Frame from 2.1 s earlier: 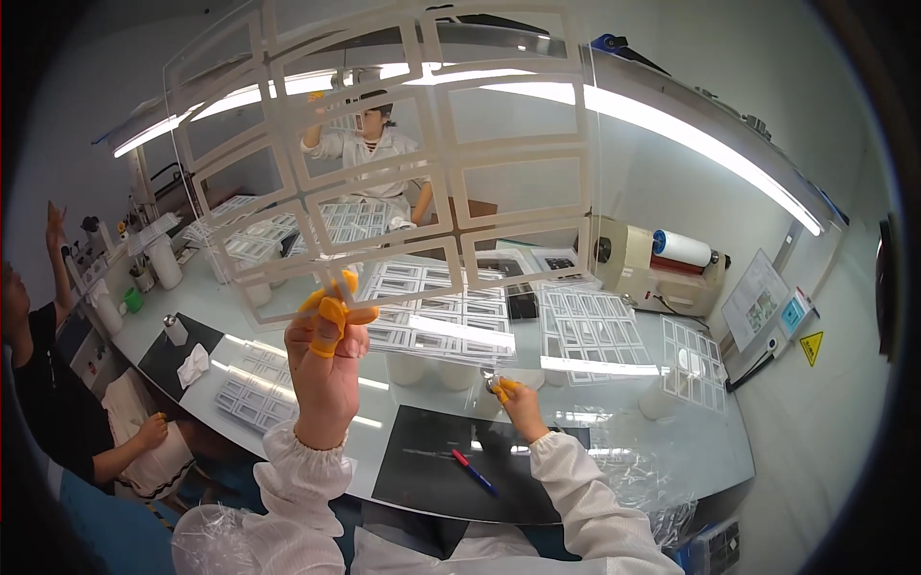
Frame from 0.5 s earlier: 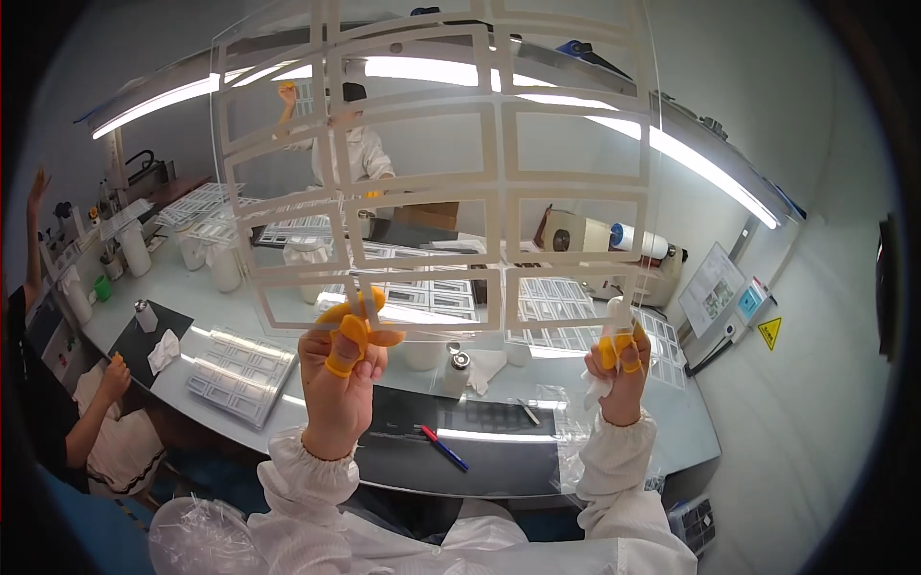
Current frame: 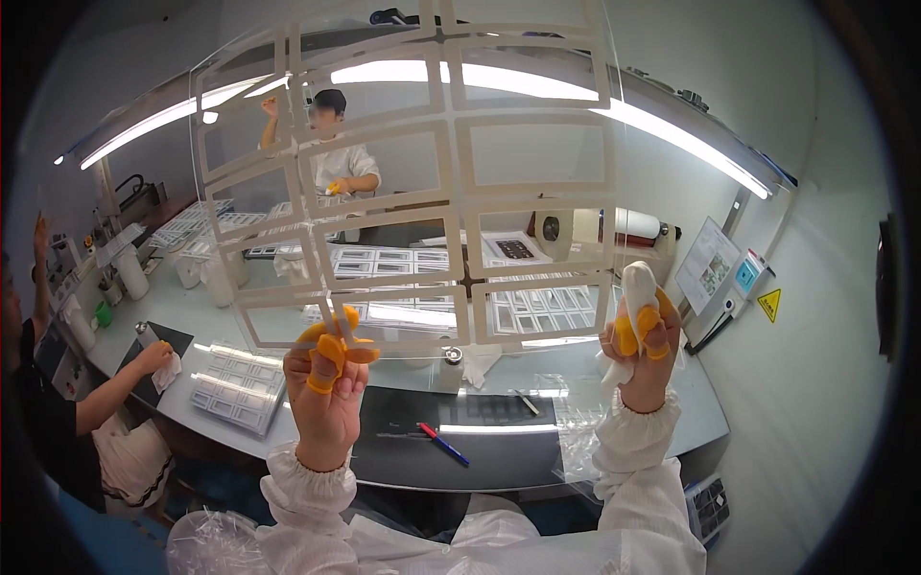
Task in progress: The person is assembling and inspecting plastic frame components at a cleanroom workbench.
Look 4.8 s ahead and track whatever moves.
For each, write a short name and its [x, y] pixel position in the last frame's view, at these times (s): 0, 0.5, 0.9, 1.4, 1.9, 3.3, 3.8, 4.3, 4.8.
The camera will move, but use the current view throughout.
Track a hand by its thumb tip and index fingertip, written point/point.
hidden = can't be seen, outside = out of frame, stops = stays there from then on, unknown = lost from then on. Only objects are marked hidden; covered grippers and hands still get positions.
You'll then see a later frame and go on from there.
clear sheet with white printed frames: [386, 165] [393, 182] [387, 177] [439, 201] [420, 153] [490, 252] [439, 234] [403, 222] [379, 232]
white wiping cloth: [636, 292] [562, 332] [600, 306] [594, 306] [629, 297] [489, 342] [464, 342] [571, 279] [605, 281]
left hand: [317, 363]/[331, 320] [316, 371]/[340, 345] [325, 363]/[346, 338] [345, 355]/[371, 330] [357, 360]/[376, 328] [401, 474]/[413, 435] [373, 442]/[388, 408] [333, 434]/[347, 402] [318, 421]/[330, 392]
right hand: [659, 326]/[628, 294] [624, 340]/[574, 340] [627, 328]/[572, 325] [651, 330]/[593, 326] [648, 309]/[605, 322] [544, 376]/[487, 351] [497, 365]/[465, 361] [641, 288]/[566, 277] [647, 320]/[592, 324]

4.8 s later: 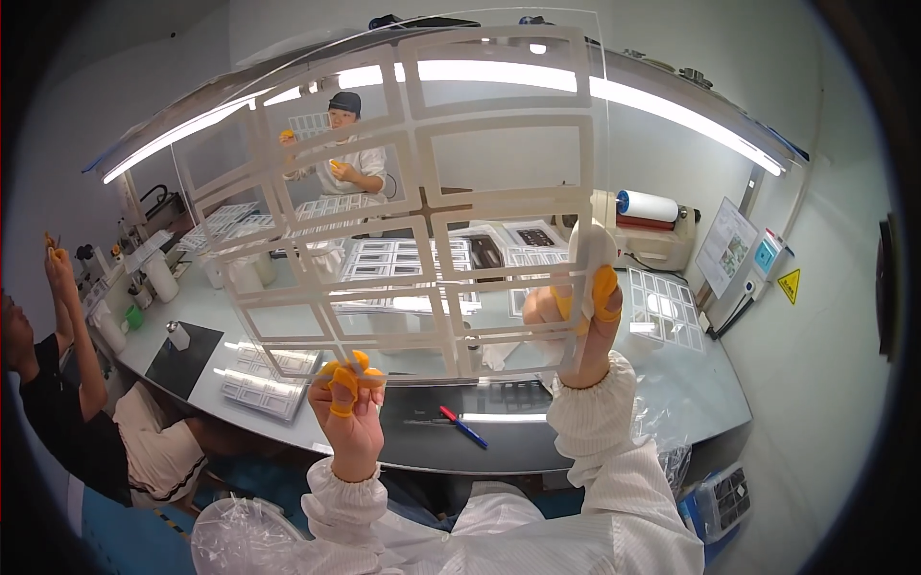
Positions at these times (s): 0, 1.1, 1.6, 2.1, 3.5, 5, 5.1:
clear sheet with white printed frames: [383, 218] [336, 210] [340, 247] [390, 275] [428, 293] [464, 213] [458, 209]
white wiping cloth: [586, 250] [527, 251] [605, 238] [613, 271] [580, 286] [663, 263] [659, 279]
left hand: [329, 387]/[343, 363] [317, 408]/[319, 381] [313, 411]/[309, 384] [338, 424]/[335, 396] [350, 430]/[354, 405] [305, 318]/[329, 300] [296, 275]/[323, 263]
right hand: [629, 286]/[576, 291] [559, 301]/[560, 273] [604, 283]/[601, 241] [645, 298]/[609, 279] [677, 336]/[604, 294] [643, 301]/[637, 274] [640, 316]/[635, 294]

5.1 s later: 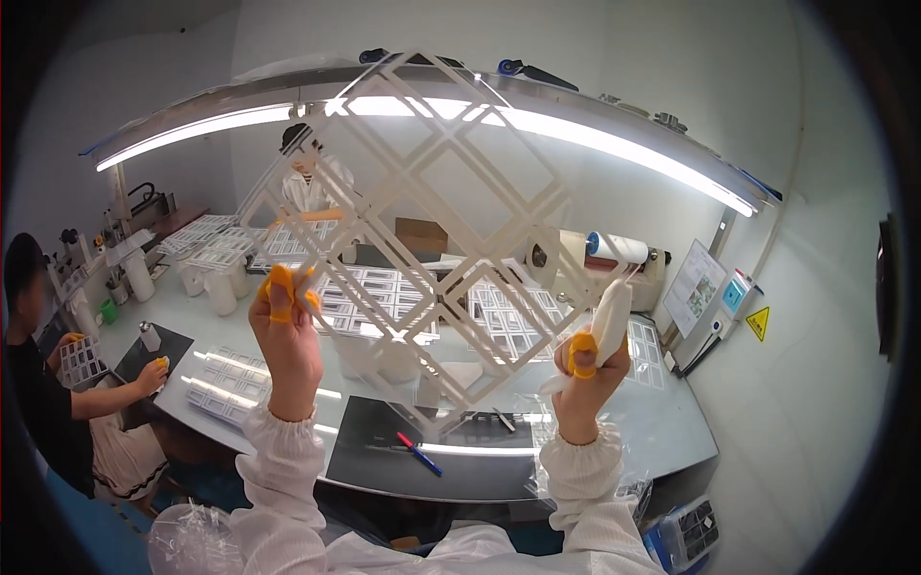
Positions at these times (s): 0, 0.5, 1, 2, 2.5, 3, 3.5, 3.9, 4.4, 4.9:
clear sheet with white printed frames: [420, 241] [461, 254] [481, 292] [487, 345] [416, 330] [388, 291] [383, 296] stops
white wiping cloth: [610, 316] [582, 416] [561, 428] [527, 445] [506, 440] [491, 451] stops
left hand: [271, 288]/[297, 279] [291, 233]/[326, 233] [328, 265]/[356, 257] [351, 332]/[384, 328] [305, 322]/[326, 327] [341, 327]/[346, 327] [343, 321]/[348, 323] [339, 330]/[346, 343] [340, 329]/[350, 335] [325, 329]/[335, 335]
right hand: [588, 351]/[588, 330] [581, 425]/[574, 424] [574, 432]/[562, 441] [532, 430]/[527, 437] [505, 444]/[500, 440] [492, 457]/[495, 443] stops

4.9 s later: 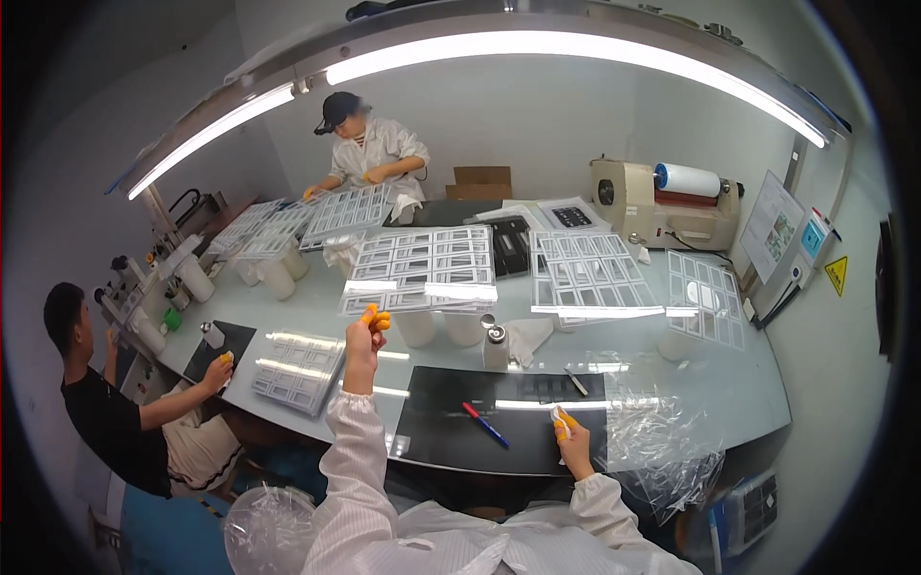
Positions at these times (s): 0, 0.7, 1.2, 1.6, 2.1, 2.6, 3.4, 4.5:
clear sheet with white printed frames: [296, 369] [296, 369] [296, 369] [296, 369] [296, 369] [296, 369] [299, 372] [276, 433]
left hand: [369, 310]/[380, 314] [387, 304]/[401, 317] [387, 308]/[399, 318] [324, 396]/[317, 388] [297, 415]/[290, 412] [267, 393]/[268, 394] [283, 367]/[271, 362] [284, 492]/[275, 472]

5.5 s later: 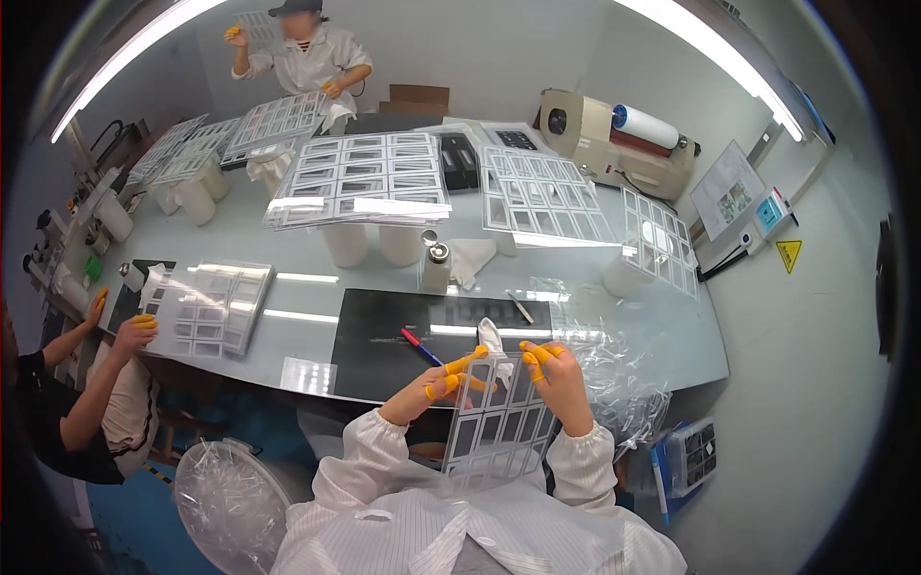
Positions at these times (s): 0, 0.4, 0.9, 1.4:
clear sheet with white printed frames: [501, 417] [492, 416] [495, 387] [497, 412]
left hand: [443, 381]/[478, 370] [458, 404]/[463, 373] [446, 400]/[460, 395] [433, 403]/[449, 409]
right hand: [532, 364]/[527, 349] [516, 358]/[514, 341] [449, 460]/[464, 444] [428, 571]/[456, 543]

